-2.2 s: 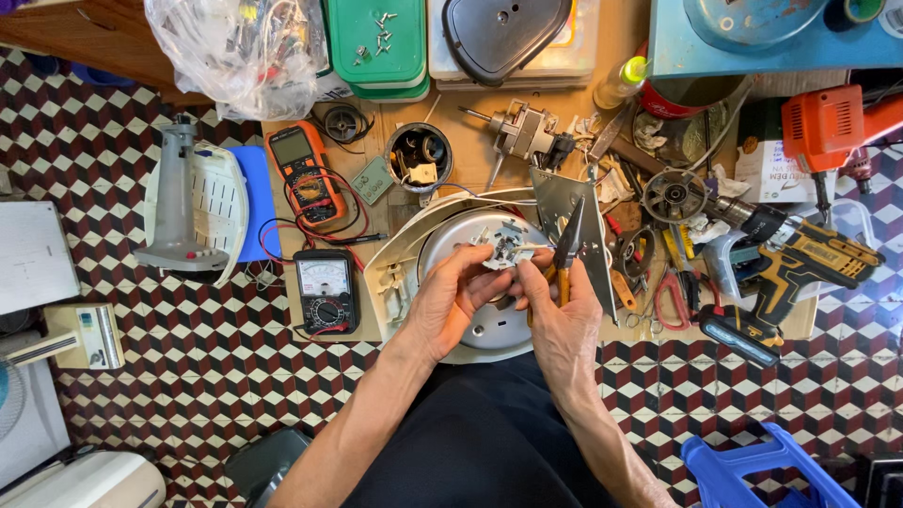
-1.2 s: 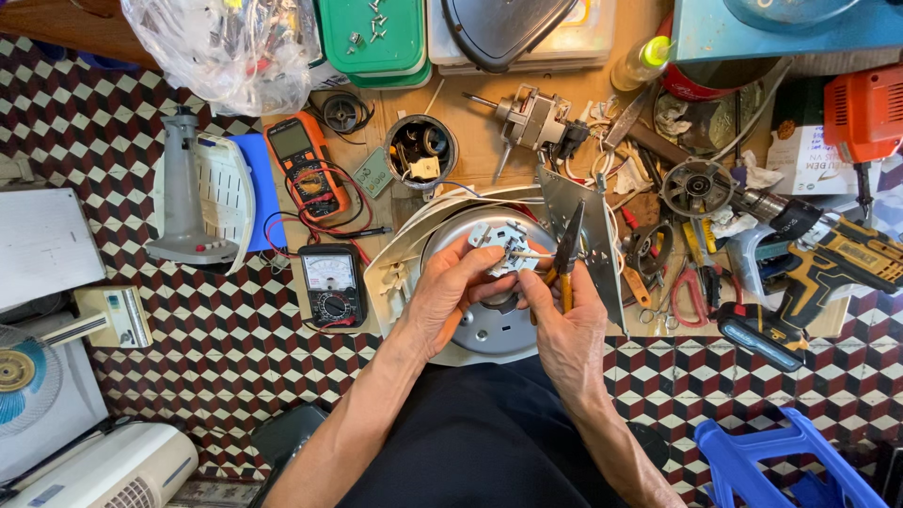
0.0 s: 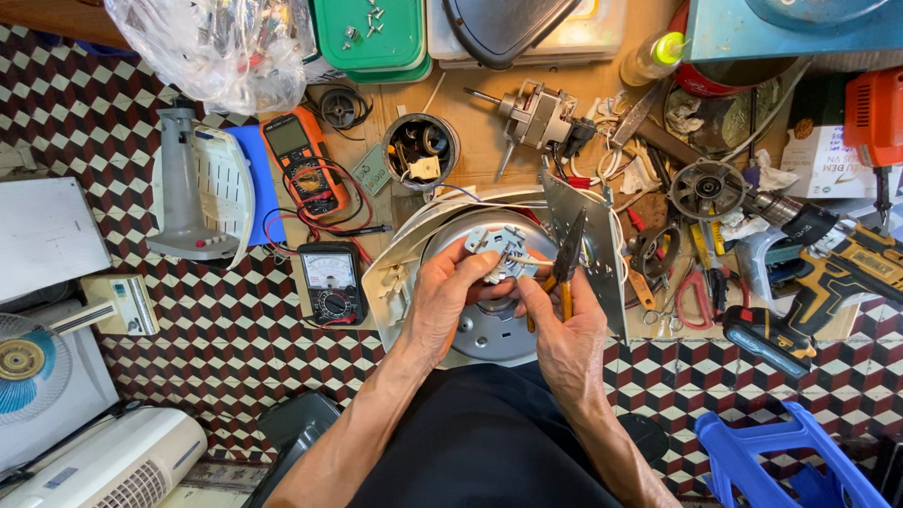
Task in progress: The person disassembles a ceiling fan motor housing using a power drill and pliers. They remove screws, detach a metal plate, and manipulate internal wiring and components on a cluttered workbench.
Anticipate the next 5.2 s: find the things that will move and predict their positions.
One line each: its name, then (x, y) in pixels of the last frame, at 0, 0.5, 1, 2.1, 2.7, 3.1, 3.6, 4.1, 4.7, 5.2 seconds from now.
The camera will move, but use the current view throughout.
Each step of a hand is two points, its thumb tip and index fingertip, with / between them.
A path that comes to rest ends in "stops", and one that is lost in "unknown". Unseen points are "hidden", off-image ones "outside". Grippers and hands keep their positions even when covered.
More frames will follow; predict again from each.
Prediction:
orange-handled needle-nose pliers: (566, 268) (565, 266) (570, 260) (632, 357) (612, 316) (647, 364) (666, 368) (674, 366) (667, 358) (658, 355)
square metal mounting plate: (587, 246) (587, 246) (587, 246) (587, 246) (576, 239) (616, 259) (640, 266) (650, 264) (641, 261) (631, 256)
small wired thermostat assembly: (501, 253) (500, 252) (502, 256) (484, 280) (473, 290) (506, 307) (519, 293) (511, 299) (512, 300) (514, 305)
left hand: (488, 253)/(503, 246) (488, 253)/(501, 242) (482, 262)/(496, 240) (459, 283)/(483, 251) (448, 287)/(476, 255) (498, 334)/(524, 272) (518, 336)/(532, 258) (513, 339)/(531, 263) (515, 345)/(532, 266) (520, 353)/(537, 269)
right hand: (526, 285)/(528, 266) (525, 282)/(526, 270) (537, 277)/(533, 272) (601, 372)/(600, 353) (584, 319)/(610, 323) (605, 361)/(619, 367) (620, 362)/(628, 366) (627, 359)/(633, 366) (620, 354)/(626, 354) (612, 353)/(616, 353)

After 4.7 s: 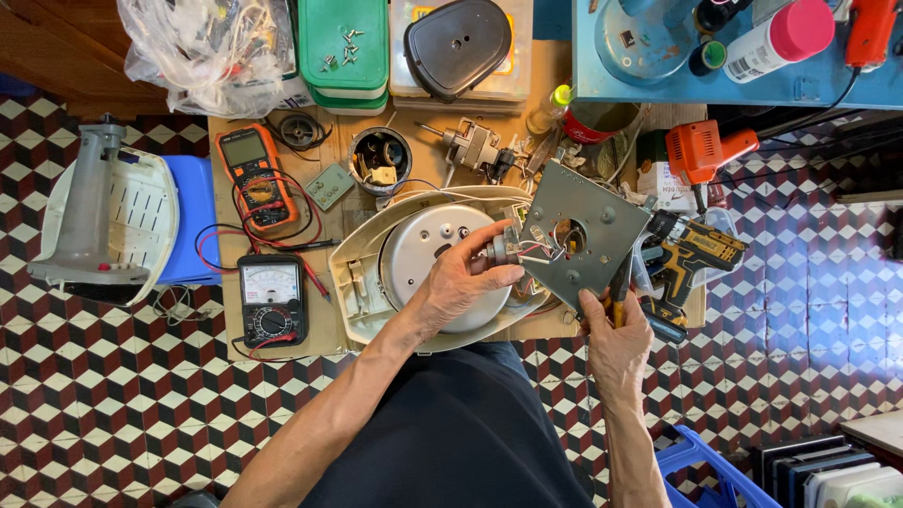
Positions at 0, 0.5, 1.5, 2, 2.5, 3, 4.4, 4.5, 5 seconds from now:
orange-handled needle-nose pliers: (619, 289) (613, 287) (614, 284) (556, 307) (574, 317) hidden (552, 293) stops
square metal mounting plate: (580, 237) (572, 234) (572, 230) (529, 236) (527, 241) (473, 266) (454, 266) stops
small wired thermostat assembly: (504, 247) (507, 249) (505, 235) (504, 265) (506, 268) (499, 269) (476, 262) stops
left hand: (515, 275)/(513, 224) (520, 280)/(518, 223) (510, 238)/(512, 217) (489, 256)/(505, 246) (489, 263)/(498, 248) (442, 241)/(481, 258) (449, 285)/(455, 270) (453, 289)/(459, 274) (444, 282)/(454, 270)
right hand: (586, 293)/(589, 298) (580, 294)/(581, 298) (581, 289)/(586, 292) (561, 313)/(566, 299) (571, 312)/(583, 295) (517, 336)/(512, 307) (528, 303)/(521, 296) stops

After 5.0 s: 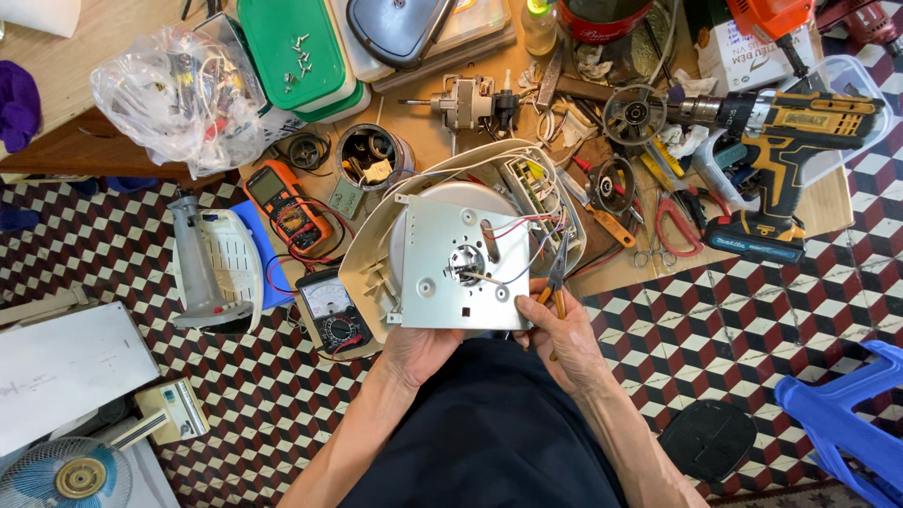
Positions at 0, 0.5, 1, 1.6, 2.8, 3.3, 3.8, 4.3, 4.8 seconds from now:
left hand: (432, 294)/(447, 277) (431, 296)/(446, 279) (431, 295)/(446, 279) (438, 296)/(448, 277) (431, 293)/(441, 281) (429, 295)/(443, 276) (426, 295)/(443, 272) (426, 296)/(448, 271) (408, 281)/(445, 264)

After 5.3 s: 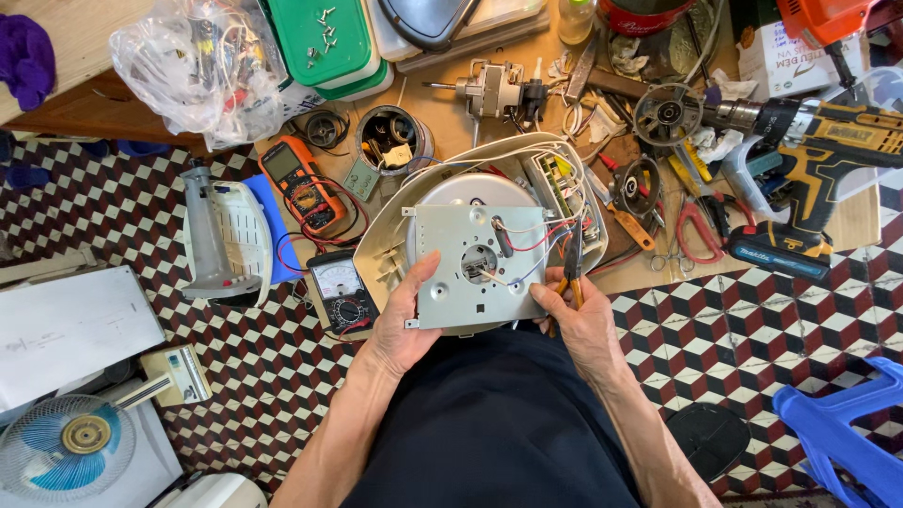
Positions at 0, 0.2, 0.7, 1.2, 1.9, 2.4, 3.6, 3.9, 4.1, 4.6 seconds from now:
orange-handled needle-nose pliers: (573, 268) (573, 270) (576, 271) (577, 270) (576, 270) (547, 326) (505, 299) stops
left hand: (428, 259)/(460, 250) (429, 260)/(458, 249) (441, 259)/(467, 263) (448, 264)/(466, 263) (453, 266)/(465, 264) (455, 266)/(467, 266) (460, 271)/(464, 284) stops
right hand: (538, 289)/(538, 280) (539, 290)/(540, 280) (542, 290)/(542, 281) (543, 290)/(544, 280) (545, 288)/(544, 279) (541, 333)/(523, 336) (506, 306)/(492, 332) (505, 306)/(495, 334) (507, 308)/(496, 335) (502, 310)/(492, 341)

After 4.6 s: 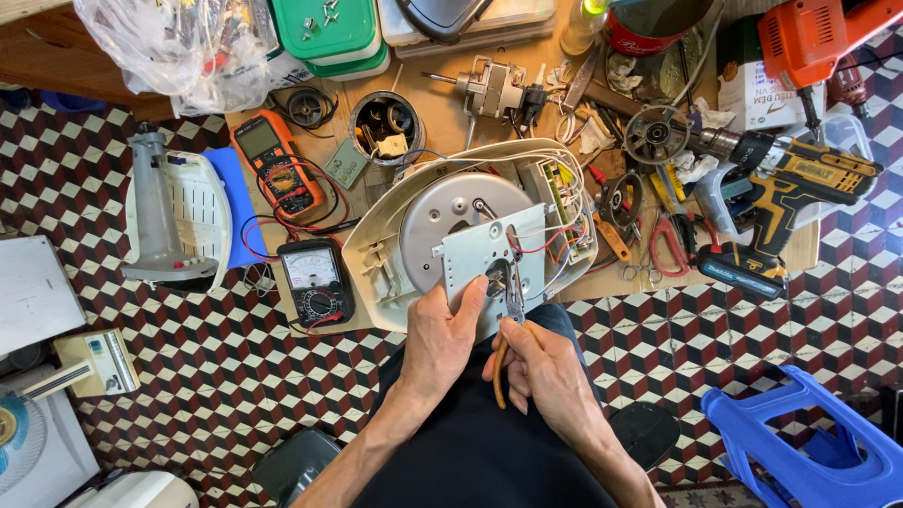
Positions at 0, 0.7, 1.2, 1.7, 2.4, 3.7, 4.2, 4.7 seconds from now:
orange-handled needle-nose pliers: (515, 316) (529, 337) (572, 265) (497, 261) (497, 256) stops
left hand: (480, 282)/(478, 291) (483, 283)/(478, 293) (469, 273)/(482, 277) (472, 271)/(482, 263) (477, 294)/(470, 274) (471, 289)/(464, 270) (470, 286)/(463, 267) (467, 279)/(460, 262)
right hand: (512, 321)/(498, 350) (529, 343)/(511, 368) (555, 288)/(556, 279) (508, 275)/(511, 264) (505, 268)/(511, 258) stops

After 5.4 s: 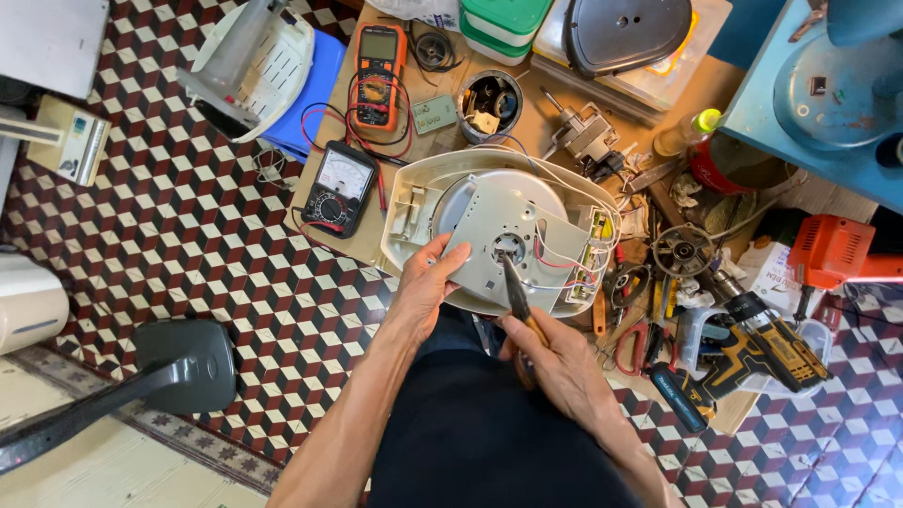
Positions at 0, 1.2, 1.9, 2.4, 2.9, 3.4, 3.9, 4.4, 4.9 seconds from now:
orange-handled needle-nose pliers: (519, 309) (487, 280) (502, 282) (516, 292) (505, 287) (511, 284) (533, 321) (616, 304) (588, 309)
left hand: (465, 246)/(470, 236) (460, 234)/(472, 229) (461, 239)/(470, 231) (461, 239)/(470, 230) (464, 242)/(472, 232) (466, 248)/(470, 236) (467, 246)/(474, 238) (471, 255)/(477, 239) (458, 274)/(476, 256)
right hand: (515, 325)/(513, 348) (486, 286)/(470, 313) (500, 285)/(500, 322) (511, 299)/(498, 322) (505, 289)/(498, 319) (507, 290)/(520, 327) (532, 329)/(521, 352) (582, 310)/(583, 312) (552, 311)/(557, 314)

